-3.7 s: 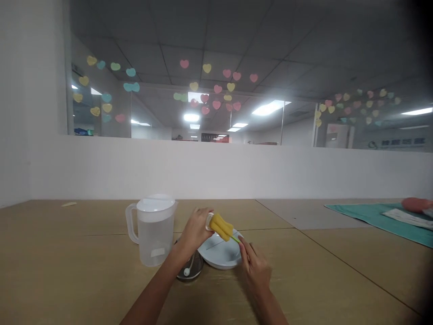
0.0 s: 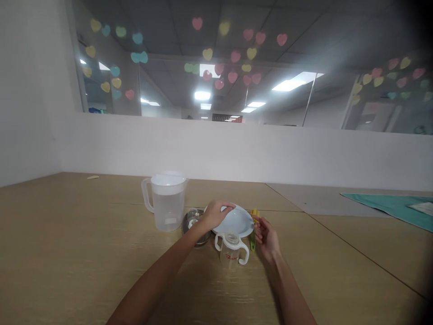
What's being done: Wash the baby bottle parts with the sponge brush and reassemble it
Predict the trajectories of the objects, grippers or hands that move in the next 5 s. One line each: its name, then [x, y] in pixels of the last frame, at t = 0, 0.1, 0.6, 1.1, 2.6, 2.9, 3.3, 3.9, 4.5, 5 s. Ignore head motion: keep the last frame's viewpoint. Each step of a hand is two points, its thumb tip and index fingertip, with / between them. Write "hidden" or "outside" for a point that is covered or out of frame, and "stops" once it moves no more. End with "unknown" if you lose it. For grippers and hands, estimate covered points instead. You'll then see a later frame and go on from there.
clear bottle straw with white weight: [200, 234] [200, 234] [200, 234] hidden [229, 207] [230, 207] [231, 209] [232, 209] [234, 212] [233, 207]
left hand: [232, 206]/[237, 207] [237, 210]/[241, 211] [201, 214]/[202, 216] unknown
right hand: [260, 217]/[254, 217] [257, 217]/[251, 215] [267, 217]/[264, 215] [264, 217]/[262, 215] [270, 215]/[264, 222] [269, 216]/[263, 221] [269, 216]/[264, 221] [267, 216]/[263, 222] [261, 215]/[258, 216] [257, 216]/[250, 219]

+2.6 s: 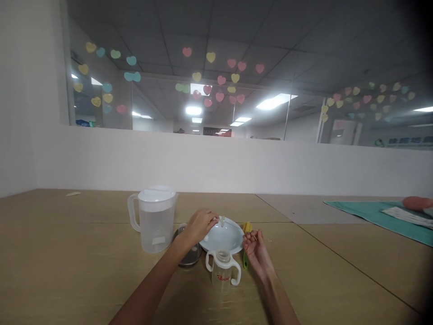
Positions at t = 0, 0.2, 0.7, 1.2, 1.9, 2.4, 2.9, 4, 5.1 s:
clear bottle straw with white weight: [219, 221] [219, 221] [221, 223] [221, 223] [223, 226] [222, 221] [224, 226] [220, 230] [225, 231]
left hand: [219, 219]/[219, 222] [221, 220]/[221, 222] [222, 223]/[222, 225] [221, 223]/[222, 224] [224, 226]/[224, 227] [225, 221]/[226, 224] [226, 223]/[228, 227] [220, 229]/[224, 226] [228, 230]/[227, 235]
right hand: [259, 227]/[254, 235] [258, 228]/[252, 234] [258, 228]/[254, 234] [256, 229]/[253, 235] [250, 227]/[248, 229] [246, 229]/[240, 233] [243, 230]/[236, 234] [248, 227]/[248, 244] [243, 227]/[246, 249]

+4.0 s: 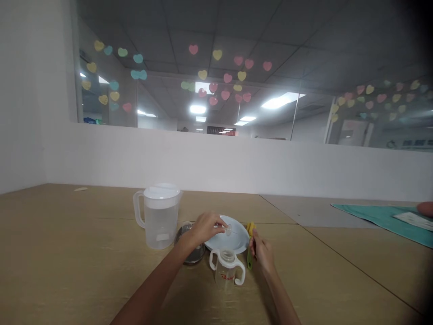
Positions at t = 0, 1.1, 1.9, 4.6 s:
thin wire straw brush: [241, 236] [241, 236] [246, 236] [231, 239]
clear bottle straw with white weight: [225, 229] [230, 231] [233, 227] [226, 252]
left hand: [224, 229]/[228, 226] [233, 230]/[231, 235] [233, 229]/[235, 232] unknown
right hand: [253, 227]/[253, 244] [249, 228]/[251, 250] [260, 229]/[264, 245] [250, 232]/[250, 246]

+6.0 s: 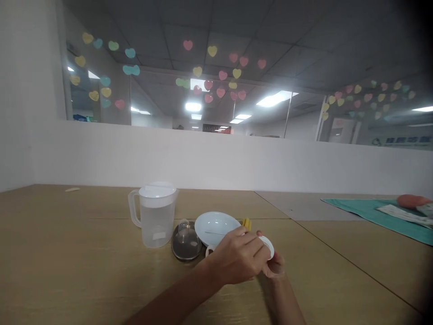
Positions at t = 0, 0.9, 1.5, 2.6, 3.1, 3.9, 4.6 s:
clear baby bottle with white handles: [210, 254] [210, 254] [210, 254] [210, 254] [220, 269] stops
white collar ring with nipple: [267, 247] [247, 230] [237, 245] [232, 243] [222, 246] stops
left hand: [266, 253]/[261, 259] [227, 252]/[227, 252] [224, 253]/[226, 243] [227, 257]/[230, 233] [216, 270]/[227, 246] [220, 267]/[235, 234] [218, 265]/[233, 236]

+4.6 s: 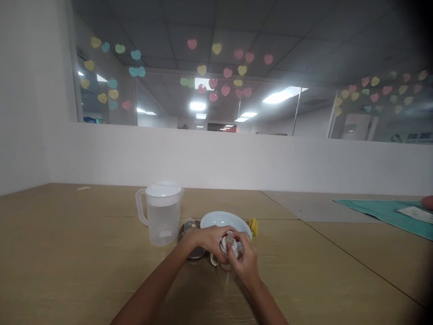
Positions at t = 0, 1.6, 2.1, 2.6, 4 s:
clear dome bottle cap: [189, 226] [189, 226] [189, 226] [196, 221] [230, 238]
left hand: [224, 265]/[239, 236] [222, 261]/[239, 238] [222, 261]/[240, 230] [201, 232]/[209, 212] [232, 243]/[242, 234]

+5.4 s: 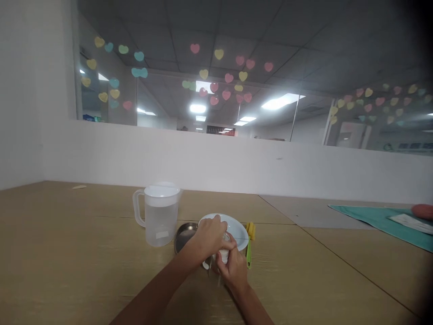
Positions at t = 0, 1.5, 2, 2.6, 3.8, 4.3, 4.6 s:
white collar ring with nipple: [224, 252] [225, 250] [224, 254] [224, 249] [225, 245] [225, 231] [227, 225]
clear dome bottle cap: [226, 240] [224, 242] [223, 245] [223, 241] [226, 235] [225, 222] [227, 218]
left hand: [233, 242]/[224, 233] [221, 250]/[234, 242] [228, 239]/[226, 239] [226, 231]/[218, 235] [229, 229]/[228, 227] [225, 214]/[225, 211] [225, 212]/[225, 207]
right hand: [219, 251]/[225, 232] [218, 248]/[228, 236] [219, 251]/[228, 236] [216, 251]/[229, 233] [220, 248]/[229, 247] [218, 249]/[225, 245] [220, 248]/[225, 244]

